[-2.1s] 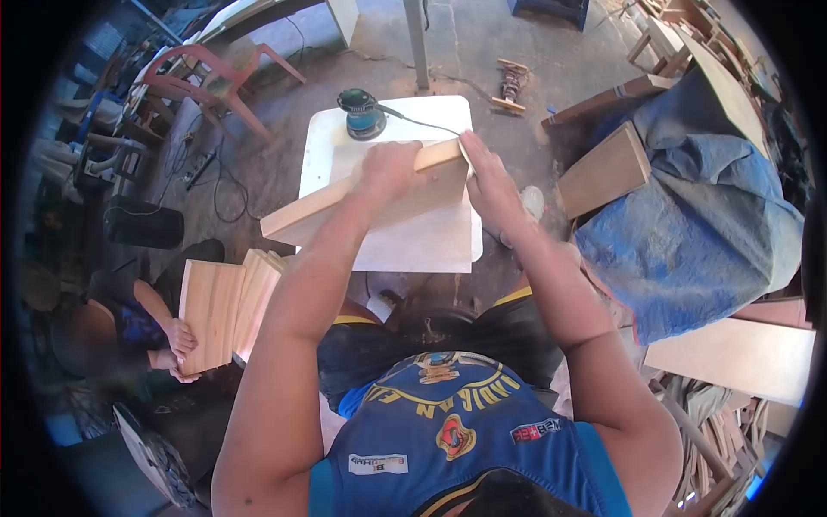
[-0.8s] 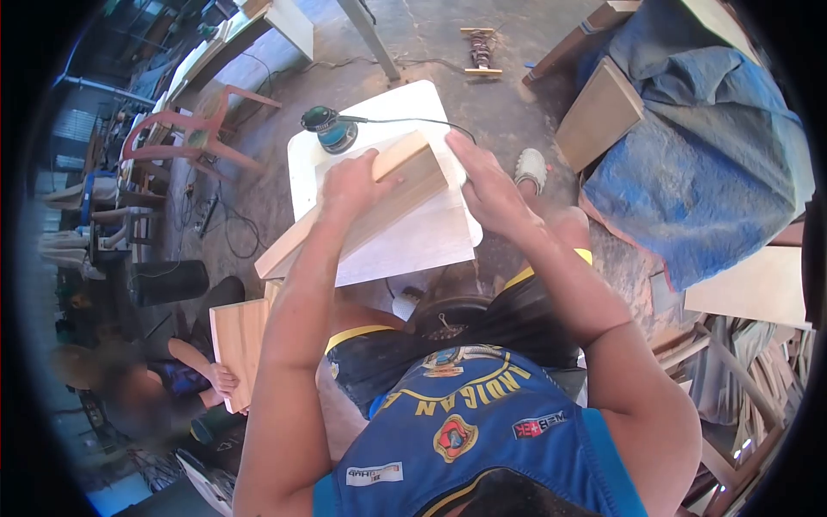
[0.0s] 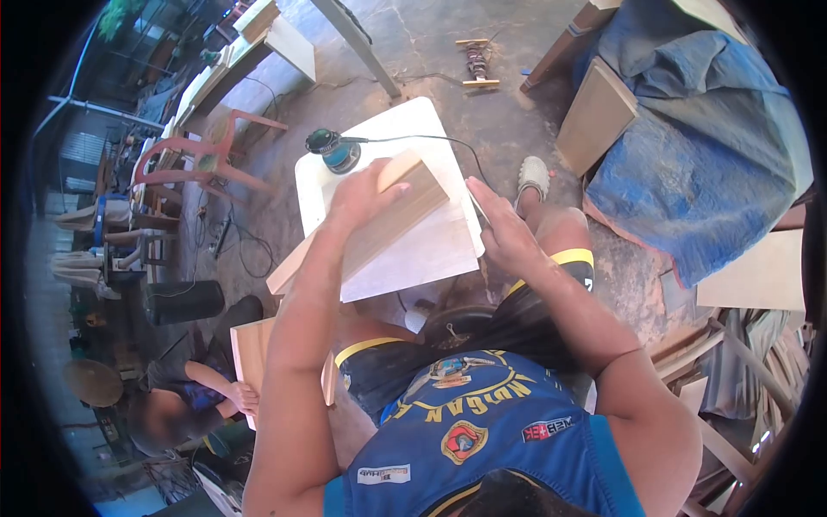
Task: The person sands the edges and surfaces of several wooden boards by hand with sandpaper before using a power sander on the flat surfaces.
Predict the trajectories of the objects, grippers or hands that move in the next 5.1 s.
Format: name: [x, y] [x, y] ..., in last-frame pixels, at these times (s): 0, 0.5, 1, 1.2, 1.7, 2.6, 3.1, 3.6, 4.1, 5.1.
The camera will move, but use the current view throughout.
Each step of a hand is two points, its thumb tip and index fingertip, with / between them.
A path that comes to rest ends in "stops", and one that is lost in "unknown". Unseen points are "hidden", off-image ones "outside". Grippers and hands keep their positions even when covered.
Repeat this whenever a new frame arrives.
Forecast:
thick laminated wooden board: [377, 226] [377, 225] [365, 233] [364, 236] [365, 236] [349, 244] [354, 258] [359, 241] [367, 230] [342, 258]
sandpaper piece: [477, 207] hidden hidden hidden [447, 217] [423, 195] [407, 175] hidden hidden hidden
left hand: [409, 185]/[391, 166] [411, 137]/[412, 152] [399, 199]/[372, 184] [398, 199]/[374, 184] [400, 197]/[375, 180] [304, 281]/[287, 271] [317, 294]/[298, 282] [311, 287]/[293, 275] [312, 287]/[295, 273] [314, 298]/[295, 276]
right hand: [492, 229]/[473, 181] [480, 216]/[465, 169] [439, 187]/[414, 150] [427, 175]/[402, 138] [465, 226]/[437, 191] [440, 213]/[411, 170] [426, 186]/[404, 146] [353, 249]/[324, 234] [342, 266]/[313, 252] [395, 208]/[352, 206]

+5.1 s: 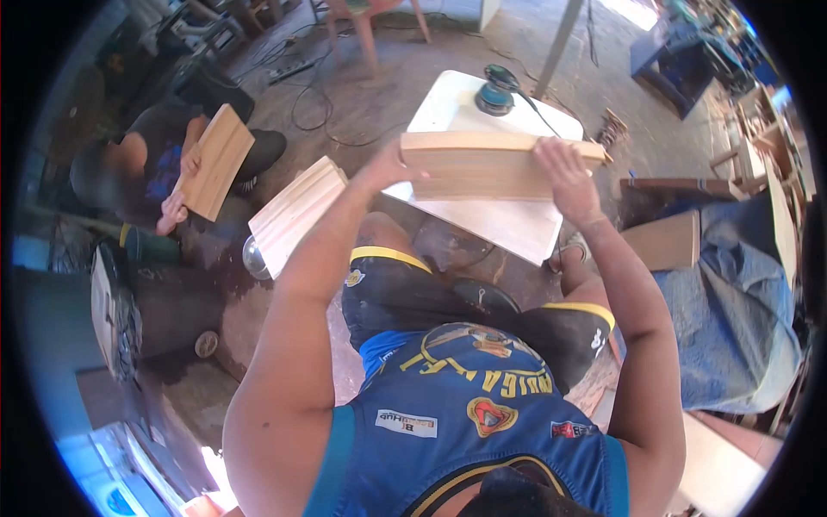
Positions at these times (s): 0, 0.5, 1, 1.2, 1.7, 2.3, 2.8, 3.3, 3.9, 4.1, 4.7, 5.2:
thick laminated wooden board: [488, 168] [478, 170] [475, 180] [487, 174] [470, 180] [470, 172] [471, 174] [468, 177] [469, 174] [473, 169] [512, 151] [535, 157]
sandpaper piece: hidden hidden [419, 156] [392, 158] hidden hidden hidden hidden hidden [424, 104] [610, 173] [622, 186]
left hand: [430, 174]/[427, 143] [429, 170]/[428, 141] [430, 172]/[430, 147] [428, 171]/[425, 141] [441, 163]/[427, 144] [442, 170]/[424, 148] [444, 170]/[430, 150] [441, 166]/[430, 146] [443, 166]/[427, 146] [440, 163]/[426, 145] [479, 129]/[462, 104] [587, 135]/[581, 108]
right hand: [559, 176]/[542, 144] [481, 170]/[448, 148] [454, 171]/[421, 151] [430, 168]/[398, 150] [420, 158]/[398, 152] [423, 139]/[396, 132] [419, 152]/[394, 146] [422, 154]/[397, 151] [426, 146]/[394, 137] [438, 125]/[410, 118] [608, 196]/[611, 146] [614, 168]/[619, 118]

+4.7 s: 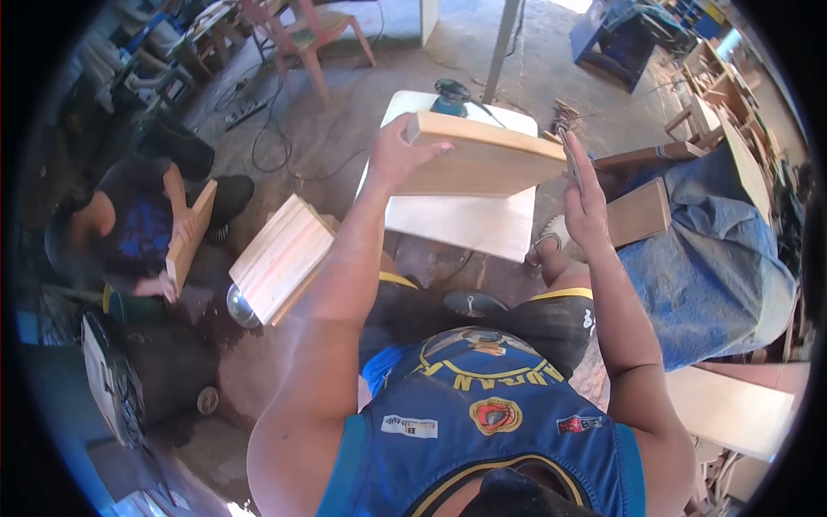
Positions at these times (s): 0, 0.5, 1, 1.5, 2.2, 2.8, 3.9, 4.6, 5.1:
thick laminated wooden board: [478, 160] [500, 162] [511, 160] [512, 157] [508, 151] [494, 143] [489, 146] stops
sandpaper piece: [572, 163] [586, 172] [598, 180] [609, 188] [594, 197] hidden hidden hidden hidden
left hand: [444, 146]/[425, 125] [545, 132]/[536, 108] [556, 120]/[545, 107] [576, 133]/[560, 105] [581, 101]/[555, 103] [460, 128]/[455, 103] [458, 135]/[459, 104] stops
right hand: [574, 183]/[569, 138] [576, 157]/[572, 110] [581, 144]/[581, 106] [608, 212]/[612, 168] [591, 220]/[597, 176] [568, 135]/[553, 103] [560, 144]/[529, 119] [558, 134]/[526, 113] [543, 129]/[510, 111]

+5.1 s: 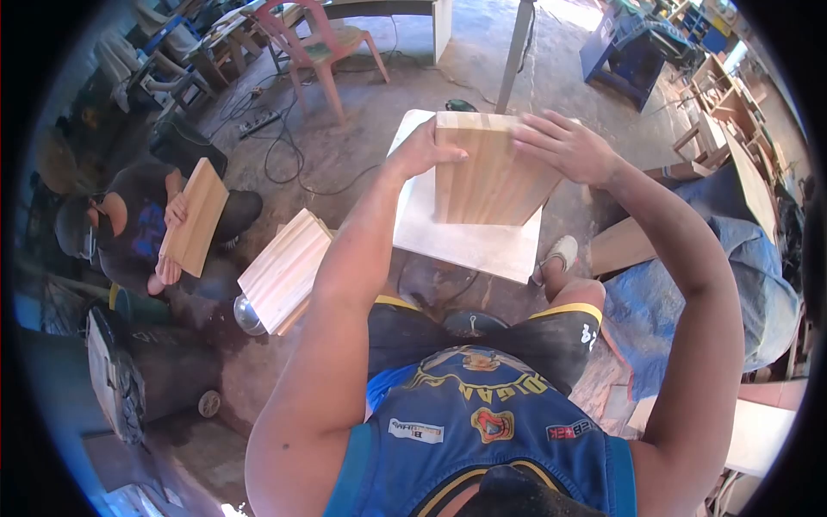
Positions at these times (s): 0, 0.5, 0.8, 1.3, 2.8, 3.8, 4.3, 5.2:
thick laminated wooden board: [488, 171] [495, 183] [493, 178] [497, 184] [526, 182] [502, 202] stops
left hand: [465, 154]/[467, 124] [461, 158]/[460, 124] [465, 157]/[465, 126] [463, 159]/[463, 123] [541, 154]/[526, 118] [541, 202]/[538, 175] [539, 196]/[535, 173] [542, 201]/[539, 179]
right hand: [546, 156]/[514, 138] [491, 153]/[460, 135] [523, 159]/[493, 139] [501, 154]/[465, 138] [631, 228]/[644, 187] [561, 198]/[571, 173] [565, 202]/[571, 181] [562, 193]/[570, 174]

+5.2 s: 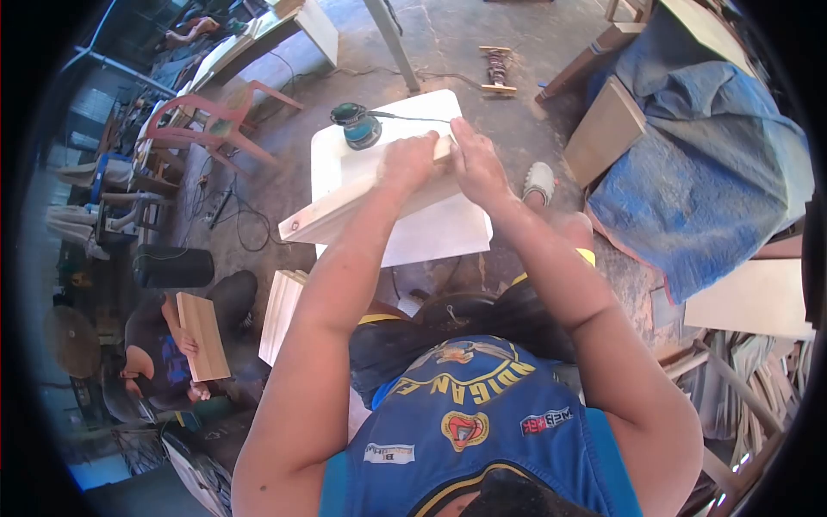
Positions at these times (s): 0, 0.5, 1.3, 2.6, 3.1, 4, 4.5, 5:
thick laminated wooden board: [394, 196] [402, 198] [407, 198] [401, 196] [415, 190] [405, 196] [389, 195] [390, 194]
sandpaper piece: [455, 140] [459, 146] [466, 158] [460, 149] [515, 181] [461, 148] [463, 160] [446, 179]
left hand: [443, 168]/[430, 147] [447, 169]/[430, 145] [442, 163]/[431, 149] [447, 165]/[429, 143] [474, 137]/[450, 140] [437, 142]/[426, 141] [419, 175]/[399, 153] [417, 172]/[398, 155]
right hand: [455, 150]/[454, 124] [452, 149]/[452, 121] [464, 172]/[465, 141] [462, 164]/[461, 133] [517, 194]/[515, 168] [463, 165]/[462, 133] [462, 175]/[464, 142] [450, 198]/[449, 165]

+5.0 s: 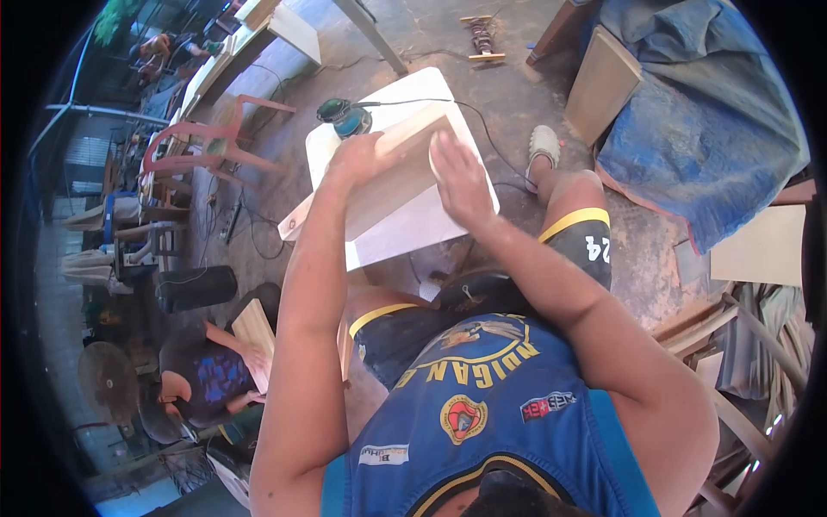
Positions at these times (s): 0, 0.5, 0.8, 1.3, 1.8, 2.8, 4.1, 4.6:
thick laminated wooden board: [381, 184] [380, 184] [379, 185] [383, 182] [382, 183] [384, 207] [386, 195] [376, 191]
sandpaper piece: [434, 159] [448, 132] [449, 144] [447, 141] [447, 138] [496, 138] [462, 167] [445, 137]
left hand: [404, 158]/[384, 143] [402, 157]/[383, 143] [402, 157]/[382, 143] [402, 158]/[383, 145] [402, 162]/[383, 149] [416, 193]/[405, 164] [402, 195]/[393, 168] [398, 184]/[385, 154]
right hand: [443, 178]/[435, 144] [443, 141]/[446, 106] [452, 162]/[448, 126] [445, 160]/[449, 120] [444, 157]/[449, 119] [508, 157]/[479, 128] [465, 187]/[453, 145] [452, 150]/[434, 116]

